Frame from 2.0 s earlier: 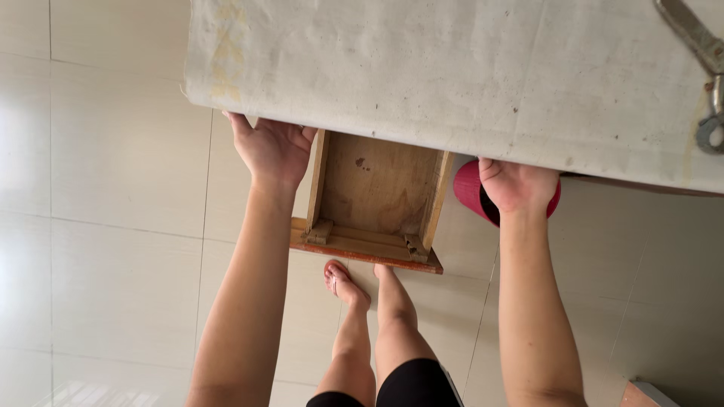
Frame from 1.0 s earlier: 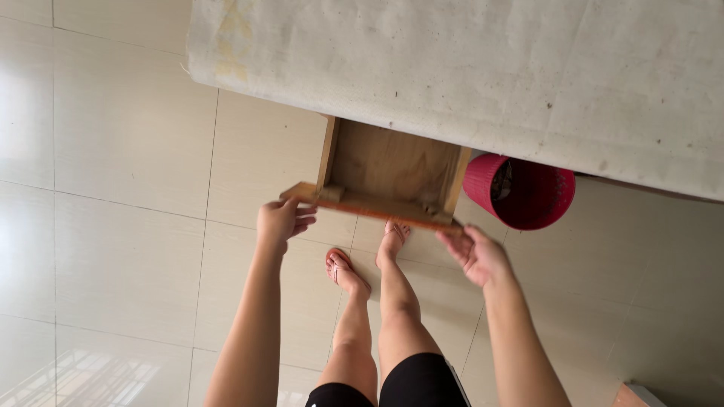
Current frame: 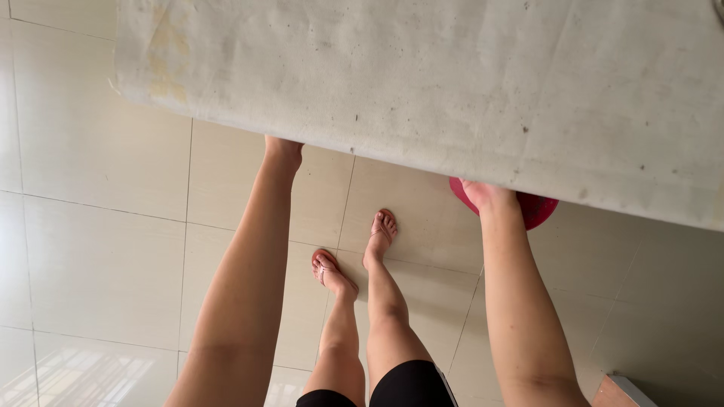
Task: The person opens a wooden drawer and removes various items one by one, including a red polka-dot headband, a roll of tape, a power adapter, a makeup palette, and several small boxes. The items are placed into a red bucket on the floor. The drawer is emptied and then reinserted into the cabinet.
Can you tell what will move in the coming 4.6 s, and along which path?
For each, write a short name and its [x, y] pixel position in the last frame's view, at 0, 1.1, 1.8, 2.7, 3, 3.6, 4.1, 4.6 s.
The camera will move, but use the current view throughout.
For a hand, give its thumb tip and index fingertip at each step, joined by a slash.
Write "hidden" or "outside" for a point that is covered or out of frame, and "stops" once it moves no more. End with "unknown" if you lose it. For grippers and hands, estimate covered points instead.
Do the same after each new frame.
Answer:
deep empty wooden drawer: hidden [381, 151] [367, 203] [354, 261] [361, 262] [461, 300] [535, 274] [635, 239]
left hand: [288, 108]/[296, 109] [311, 166]/[302, 154] [301, 225]/[295, 213] [354, 227]/[345, 225] [349, 226]/[346, 235] [364, 220]/[380, 218] [421, 200]/[426, 190] [388, 340]/[391, 313]
right hand: [489, 137]/[478, 132] [438, 193]/[449, 181] [428, 227]/[442, 216] [443, 230]/[420, 231] [447, 233]/[437, 236] [506, 231]/[484, 235] [550, 246]/[542, 230] [511, 328]/[501, 339]

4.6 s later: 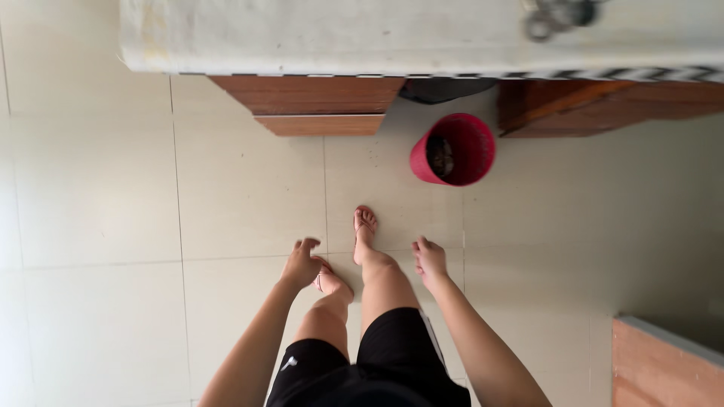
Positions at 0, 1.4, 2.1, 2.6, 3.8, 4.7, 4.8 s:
wooden drawer with odds and ends: hidden [587, 40] [568, 44] [586, 33] [578, 98] stops
left hand: [314, 258]/[317, 242] [489, 129]/[470, 133] [507, 49]/[477, 42] [504, 46]/[485, 19] [506, 157]/[506, 149] [523, 186]/[515, 173] [527, 187]/[516, 173]
right hand: [419, 237]/[414, 248] [596, 198]/[597, 195] [646, 43]/[655, 29] [661, 42]/[668, 39] [696, 148]/[697, 137] [650, 100]/[658, 60] [637, 77]/[666, 27]

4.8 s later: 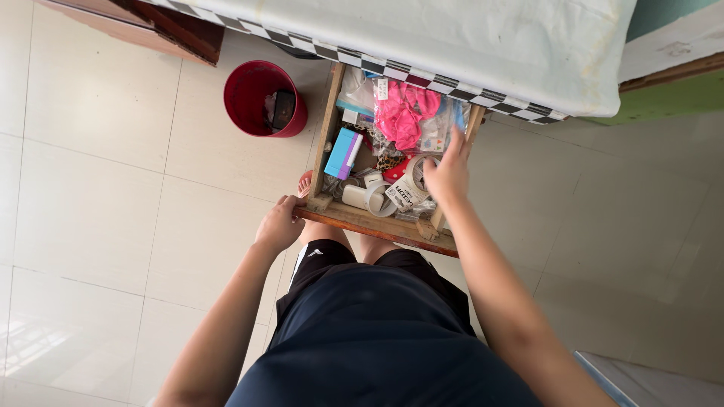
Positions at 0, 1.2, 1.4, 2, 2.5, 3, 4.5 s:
wooden drawer with odds and ends: [391, 161] [389, 183] stops
packet of pink balloons: [407, 113] [376, 135] [433, 34] outside stops
packet of blue balloons: [455, 116] [455, 116] [455, 116] [406, 122] [400, 133] [374, 173] [335, 184]
loose blue balloons: hidden hidden [427, 139] [444, 122] [445, 144] [424, 167] [368, 215]
left hand: [300, 221]/[303, 205] [308, 205]/[293, 171] [304, 209]/[291, 176] [386, 146]/[371, 120] [403, 156]/[400, 159] [373, 192]/[370, 191] [312, 142]/[299, 132]
right hand: [430, 158]/[458, 123] [408, 158]/[419, 156] [474, 36]/[490, 30] [441, 144]/[439, 127] [446, 151]/[454, 134] [436, 144]/[442, 141] [358, 216]/[351, 188]

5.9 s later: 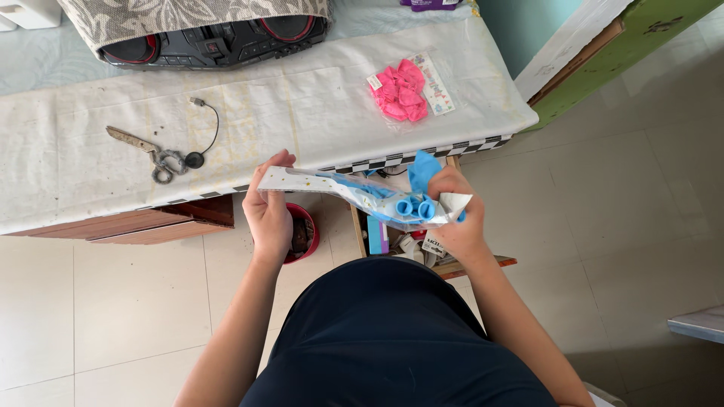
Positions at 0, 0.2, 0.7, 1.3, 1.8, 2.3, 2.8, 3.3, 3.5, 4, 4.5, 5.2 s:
packet of blue balloons: [362, 194] [360, 198] [363, 173] [340, 138] [333, 122] [310, 135] [338, 154] [344, 135] [333, 122] [336, 105] [333, 106] [346, 118]
loose blue balloons: [427, 176] [430, 181] [448, 184] [473, 165] [415, 211] [371, 230] [374, 232] [431, 186] [458, 161] [458, 94] [429, 109] [387, 107]
left hand: [277, 174]/[285, 156] [275, 166]/[284, 150] [346, 214]/[366, 186] [351, 169]/[357, 139] [347, 167]/[363, 156] [330, 179]/[334, 161] [360, 192]/[363, 178] [347, 156]/[350, 146] [336, 135]/[335, 126] [363, 131]/[357, 140] [373, 114]/[356, 103] [377, 118]/[374, 119]
right hand: [406, 209]/[428, 197] [414, 219]/[436, 213] [426, 219]/[435, 217] [458, 201]/[475, 197] [381, 237]/[389, 212] [387, 233]/[362, 189] [384, 237]/[382, 210] [413, 189]/[410, 176] [447, 162]/[449, 156] [459, 105]/[453, 97] [434, 121]/[430, 105] [390, 112]/[392, 99]

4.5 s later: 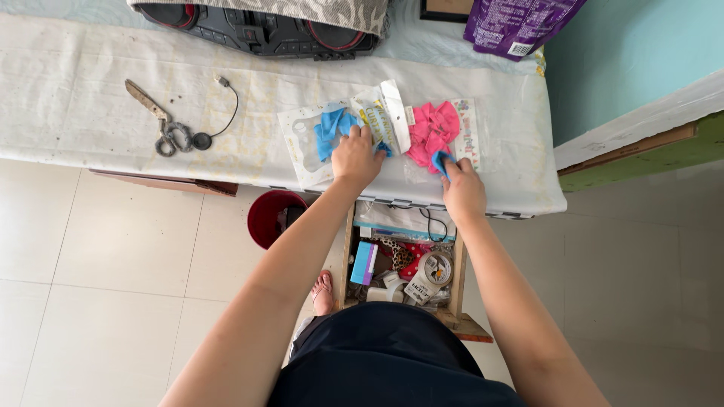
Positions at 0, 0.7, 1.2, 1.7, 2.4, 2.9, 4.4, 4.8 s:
packet of blue balloons: [342, 133] [349, 153] [350, 156] [342, 162] [343, 160] [343, 158] [429, 129] [429, 129]
loose blue balloons: [442, 164] [394, 156] [388, 180] [387, 172] [377, 176] [378, 172] hidden hidden
left hand: [381, 154]/[365, 138] [381, 164]/[379, 163] [382, 172]/[379, 171] [374, 180]/[371, 176] [373, 179]/[371, 176] [370, 178]/[368, 175] [340, 272]/[339, 267] [322, 286]/[321, 283]
right hand: [444, 178]/[445, 160] [395, 164]/[402, 150] [384, 185]/[386, 172] [388, 176]/[386, 165] [379, 192]/[383, 162] [377, 195]/[381, 162] [391, 261]/[369, 251] [383, 273]/[377, 250]

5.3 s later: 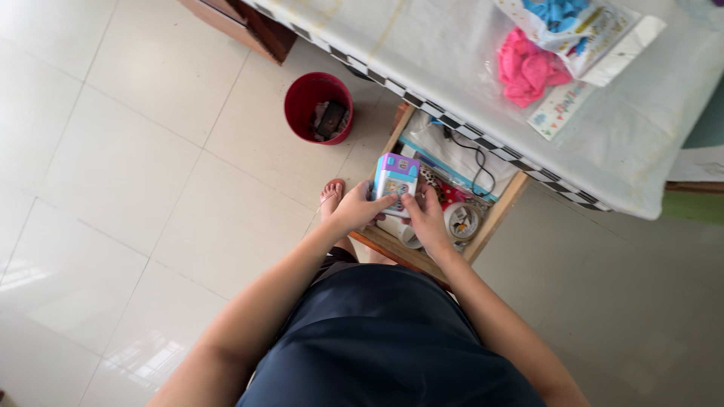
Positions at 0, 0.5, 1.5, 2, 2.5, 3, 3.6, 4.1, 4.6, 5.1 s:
small blue and purple box: [396, 184] [310, 150] [326, 119] stops
red polka-dot bow headband: [450, 196] [450, 196] [466, 178] [468, 191] [485, 192] [397, 201] [282, 140] [255, 112] [247, 106] [244, 108]
bunch of red and leopard-print headbands: [430, 179] [430, 179] [446, 173] [449, 169] [500, 162] [449, 144] [340, 98] [357, 105] [352, 107] [315, 96]
left hand: [391, 193]/[378, 188] [312, 135]/[314, 143] [330, 174]/[320, 172] [373, 171]/[370, 166] [416, 185]/[411, 180] [387, 187]/[392, 180] [279, 146]/[287, 153] [259, 131]/[264, 139] [251, 130]/[259, 137] [247, 131]/[255, 137]
right hand: [406, 195]/[409, 188] [432, 234]/[435, 229] [436, 187]/[456, 175] [450, 189]/[461, 185] [500, 197]/[490, 192] [451, 183]/[440, 177] [348, 121]/[345, 124] [367, 118]/[365, 123] [359, 115]/[365, 119] [328, 105]/[339, 115]

